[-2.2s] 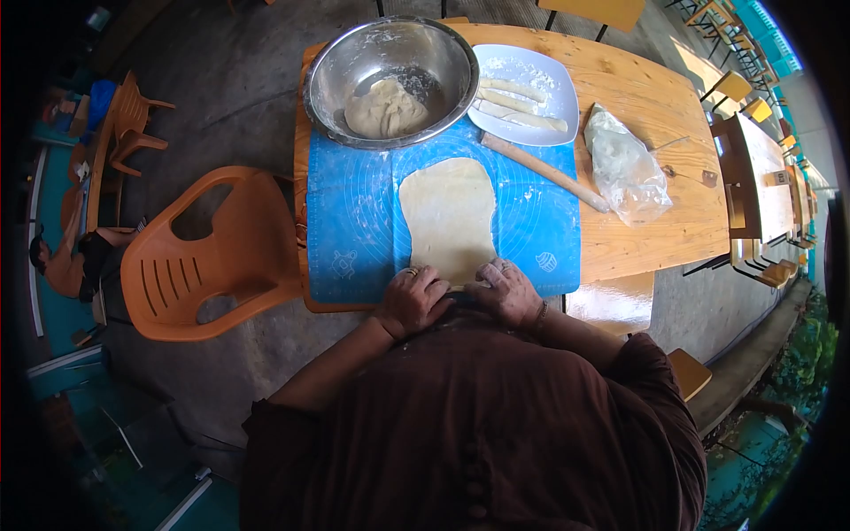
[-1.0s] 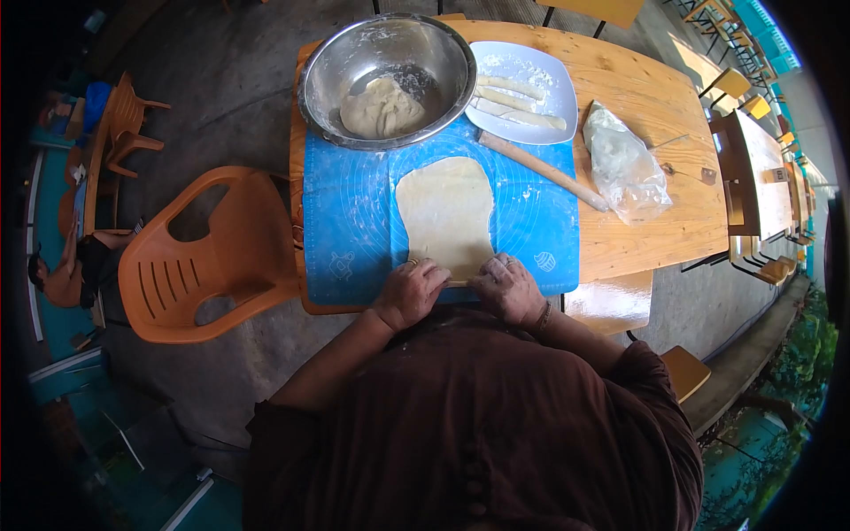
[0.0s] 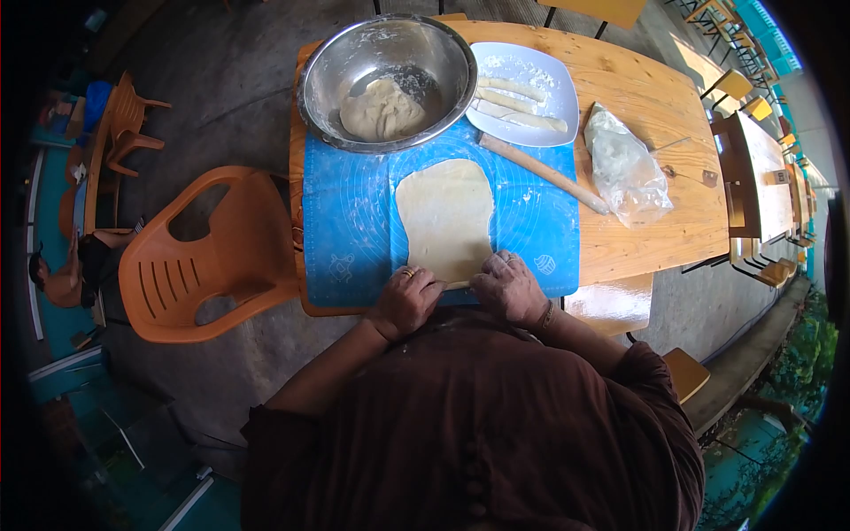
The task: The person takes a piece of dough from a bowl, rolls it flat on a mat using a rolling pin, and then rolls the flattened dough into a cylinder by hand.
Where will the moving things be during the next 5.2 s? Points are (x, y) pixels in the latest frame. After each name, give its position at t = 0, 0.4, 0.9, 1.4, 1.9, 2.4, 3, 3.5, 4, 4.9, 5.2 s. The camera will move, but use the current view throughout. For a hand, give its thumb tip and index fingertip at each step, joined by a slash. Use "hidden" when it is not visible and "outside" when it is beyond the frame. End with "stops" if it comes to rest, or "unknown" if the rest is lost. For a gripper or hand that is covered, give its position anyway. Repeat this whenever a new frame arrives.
left hand: (439, 295)/(440, 286) (434, 291)/(438, 283) (437, 291)/(443, 281) (439, 289)/(435, 278) (435, 280)/(431, 275) (441, 282)/(436, 276) (436, 271)/(433, 264) (431, 271)/(430, 261) (440, 272)/(440, 263) (442, 268)/(440, 255) (439, 265)/(435, 255)
right hand: (482, 289)/(476, 283) (483, 284)/(480, 280) (482, 288)/(479, 281) (483, 282)/(482, 274) (482, 277)/(482, 272) (483, 280)/(480, 273) (483, 270)/(480, 256) (488, 261)/(489, 253) (480, 269)/(473, 257) (479, 257)/(480, 250) (481, 253)/(486, 248)

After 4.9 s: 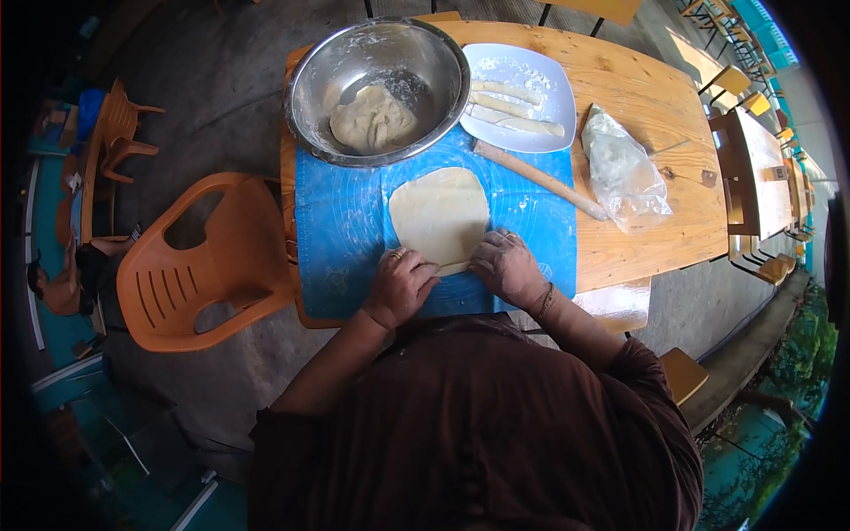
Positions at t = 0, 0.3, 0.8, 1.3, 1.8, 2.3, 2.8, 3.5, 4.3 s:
pale dough sheet: (440, 219) (440, 218) (441, 217) (440, 214) (441, 212) (439, 211) (439, 209) (438, 203) (439, 201)
left hand: (437, 280)/(435, 267) (435, 277)/(430, 267) (446, 281)/(446, 266) (435, 265)/(438, 257) (444, 267)/(443, 254) (439, 256)/(439, 244) (434, 250)/(432, 240) (463, 264)/(435, 213) (464, 278)/(436, 222)
right hand: (474, 268)/(475, 260) (477, 263)/(482, 258) (470, 278)/(472, 265) (475, 259)/(478, 250) (476, 261)/(467, 248) (469, 253)/(468, 243) (459, 280)/(451, 239) (461, 257)/(452, 214) (458, 263)/(454, 222)

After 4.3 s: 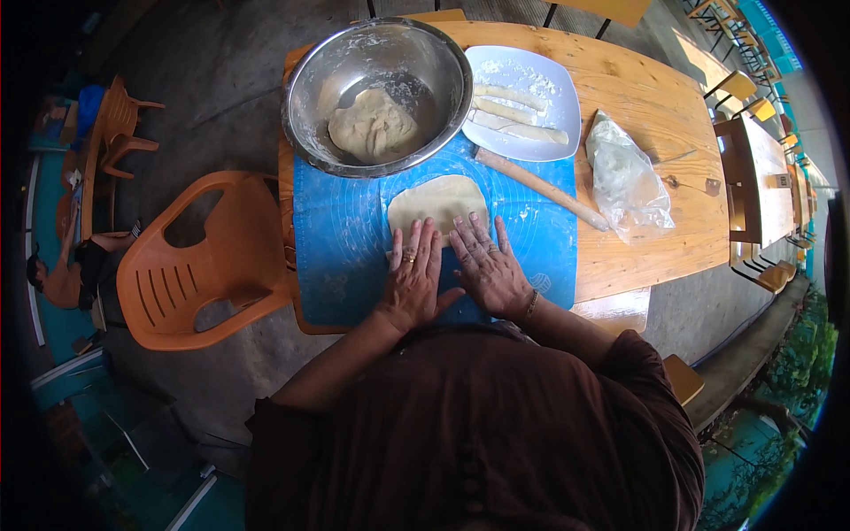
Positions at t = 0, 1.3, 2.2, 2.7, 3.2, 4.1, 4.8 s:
pale dough sheet: (438, 210) (436, 207) (429, 188) (429, 181) (431, 185) (442, 253) (437, 233)
left hand: (463, 288)/(435, 231) (470, 289)/(436, 226) (457, 233)/(420, 177) (451, 222)/(422, 174) (412, 190)/(417, 169) (447, 263)/(434, 219) (439, 248)/(427, 206)
right hand: (457, 273)/(454, 231) (456, 267)/(451, 225) (443, 216)/(440, 173) (447, 214)/(440, 174) (448, 187)/(438, 167) (452, 256)/(439, 220) (447, 250)/(438, 201)

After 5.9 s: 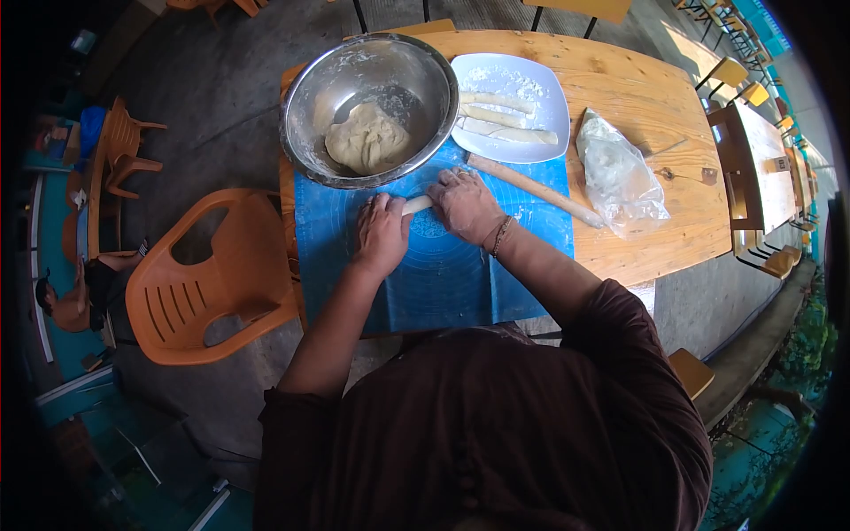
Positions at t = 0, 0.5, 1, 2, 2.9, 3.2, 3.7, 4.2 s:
pale dough sheet: (417, 204) (441, 253) (436, 252) (439, 244) (447, 279) (441, 283) (436, 272) (432, 285)
left hand: (404, 209)/(396, 199) (430, 271)/(425, 250) (424, 274)/(420, 257) (432, 262)/(427, 227) (442, 286)/(433, 293) (439, 285)/(432, 298) (436, 282)/(431, 278) (428, 281)/(426, 289)
right hand: (439, 202)/(432, 188) (473, 252)/(474, 243) (471, 254)/(460, 232) (452, 249)/(448, 208) (460, 274)/(469, 276) (453, 273)/(469, 278) (451, 260)/(469, 273) (455, 269)/(459, 270)

